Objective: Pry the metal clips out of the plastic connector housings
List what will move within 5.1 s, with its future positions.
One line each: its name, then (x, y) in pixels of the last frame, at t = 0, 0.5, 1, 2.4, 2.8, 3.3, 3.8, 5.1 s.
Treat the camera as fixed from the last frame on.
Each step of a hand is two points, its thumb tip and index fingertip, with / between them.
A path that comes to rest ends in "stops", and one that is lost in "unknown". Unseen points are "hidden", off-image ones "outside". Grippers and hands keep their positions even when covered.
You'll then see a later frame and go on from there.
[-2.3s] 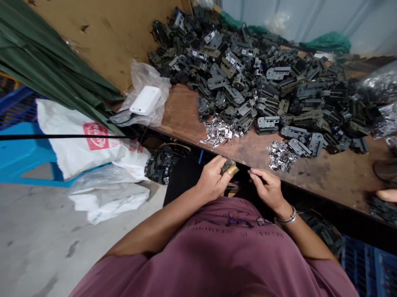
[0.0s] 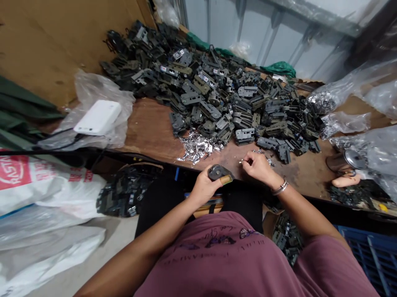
gray plastic connector housing: (220, 172) (215, 184) (211, 189) (200, 183) (187, 182) (202, 181) (211, 180) (196, 198)
left hand: (231, 178)/(222, 174) (224, 192)/(219, 183) (221, 199)/(216, 188) (200, 180)/(208, 176) (188, 181)/(198, 174) (207, 181)/(208, 170) (221, 188)/(220, 175) (197, 179)/(204, 186)
right hand: (244, 162)/(244, 165) (231, 183)/(225, 185) (228, 191)/(222, 191) (220, 153)/(220, 151) (234, 163)/(231, 163) (225, 167)/(228, 170) (219, 180)/(217, 180) (227, 191)/(222, 190)

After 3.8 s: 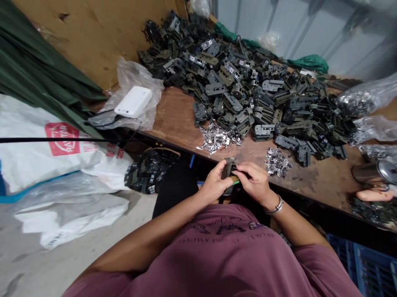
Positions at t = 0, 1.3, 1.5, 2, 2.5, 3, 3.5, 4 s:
gray plastic connector housing: (228, 170) (212, 185) (212, 189) hidden hidden hidden hidden hidden
gray plastic connector housing: (264, 130) (264, 130) (264, 130) (261, 131) (239, 164) (235, 175) (230, 170) (233, 175)
left hand: (236, 179)/(236, 167) (215, 167)/(220, 175) (221, 173)/(221, 177) (224, 173)/(221, 176) (240, 176)/(238, 169) (245, 180)/(237, 177) (240, 175)/(231, 170) (235, 184)/(235, 173)
right hand: (236, 171)/(233, 171) (241, 184)/(237, 182) (252, 173)/(248, 170) (269, 139)/(266, 123) (246, 170)/(245, 167) (268, 155)/(269, 157) (252, 163)/(250, 161) (246, 175)/(244, 177)

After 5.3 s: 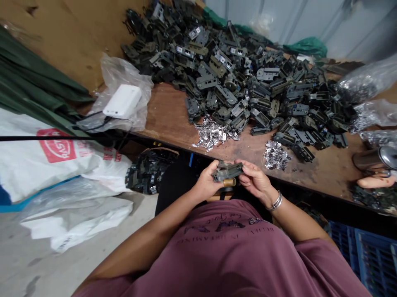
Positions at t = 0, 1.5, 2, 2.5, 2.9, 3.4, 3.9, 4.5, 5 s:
gray plastic connector housing: (228, 171) (226, 171) (228, 175) (213, 171) hidden hidden hidden hidden hidden
dark plastic connector housing: (302, 152) (302, 152) (302, 152) (302, 152) (302, 152) (306, 153) (255, 169) (231, 170) (224, 164)
left hand: (234, 183)/(229, 168) (233, 178)/(232, 168) (232, 182)/(228, 176) (222, 172)/(219, 176) unknown
right hand: (241, 167)/(237, 163) (235, 171)/(230, 172) (235, 177)/(228, 176) (238, 181)/(234, 176) (241, 181)/(237, 178) (304, 158)/(315, 149) (261, 177)/(261, 164) (261, 154)/(261, 157) (253, 160)/(252, 160)

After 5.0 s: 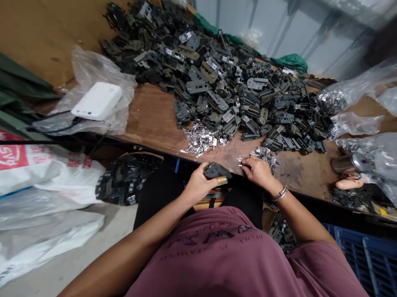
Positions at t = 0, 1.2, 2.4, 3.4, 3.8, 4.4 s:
dark plastic connector housing: (216, 172) (219, 184) (217, 187) (202, 182) (192, 186) (193, 187)
left hand: (226, 178)/(219, 170) (223, 191)/(223, 180) (223, 195)/(219, 184) (212, 177)/(215, 169) (206, 177)/(206, 173) (208, 177)/(208, 174)
right hand: (244, 166)/(243, 166) (234, 183)/(230, 183) (230, 188)/(226, 188) (222, 155)/(221, 152) (230, 155)/(229, 156) (231, 154)/(229, 154)

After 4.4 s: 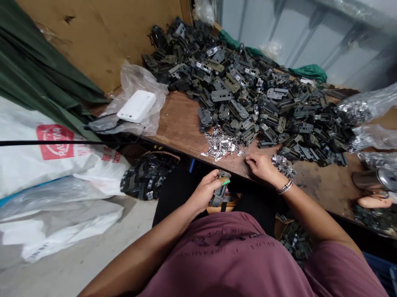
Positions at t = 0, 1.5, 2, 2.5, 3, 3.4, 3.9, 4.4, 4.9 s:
dark plastic connector housing: (220, 189) (230, 178) (231, 183) (223, 178) hidden hidden hidden hidden hidden
dark plastic connector housing: (268, 134) (268, 134) (268, 134) (268, 134) (268, 134) (268, 134) (239, 177) (236, 178) (236, 185)
left hand: (230, 180)/(228, 178) (238, 186)/(233, 178) (237, 192)/(230, 184) (230, 181)/(227, 182) unknown
right hand: (248, 160)/(245, 160) (237, 179)/(233, 179) (238, 185)/(230, 182) (244, 188)/(237, 186) (261, 169)/(258, 163) (269, 142)/(274, 132) (251, 183)/(249, 174) (256, 171)/(255, 173) (252, 187)/(247, 186)

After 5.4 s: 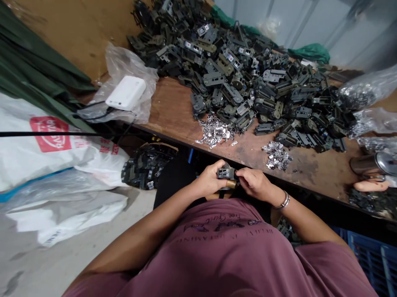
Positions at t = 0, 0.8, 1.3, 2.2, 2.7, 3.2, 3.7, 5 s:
dark plastic connector housing: (226, 173) (228, 174) (227, 172) (220, 174) (213, 168) (218, 162) (221, 167) (204, 169)
left hand: (235, 184)/(227, 175) (235, 184)/(226, 176) (234, 180)/(226, 170) (227, 171)/(230, 163) (223, 163)/(221, 158) (227, 173)/(224, 165) (228, 176)/(224, 169) (220, 167)/(217, 155)
right hand: (242, 179)/(234, 177) (243, 178)/(237, 175) (246, 181)/(240, 172) (233, 162)/(227, 159) (229, 151)/(231, 154) (226, 165)/(223, 166) (230, 170)/(224, 168) (236, 169)/(231, 167)

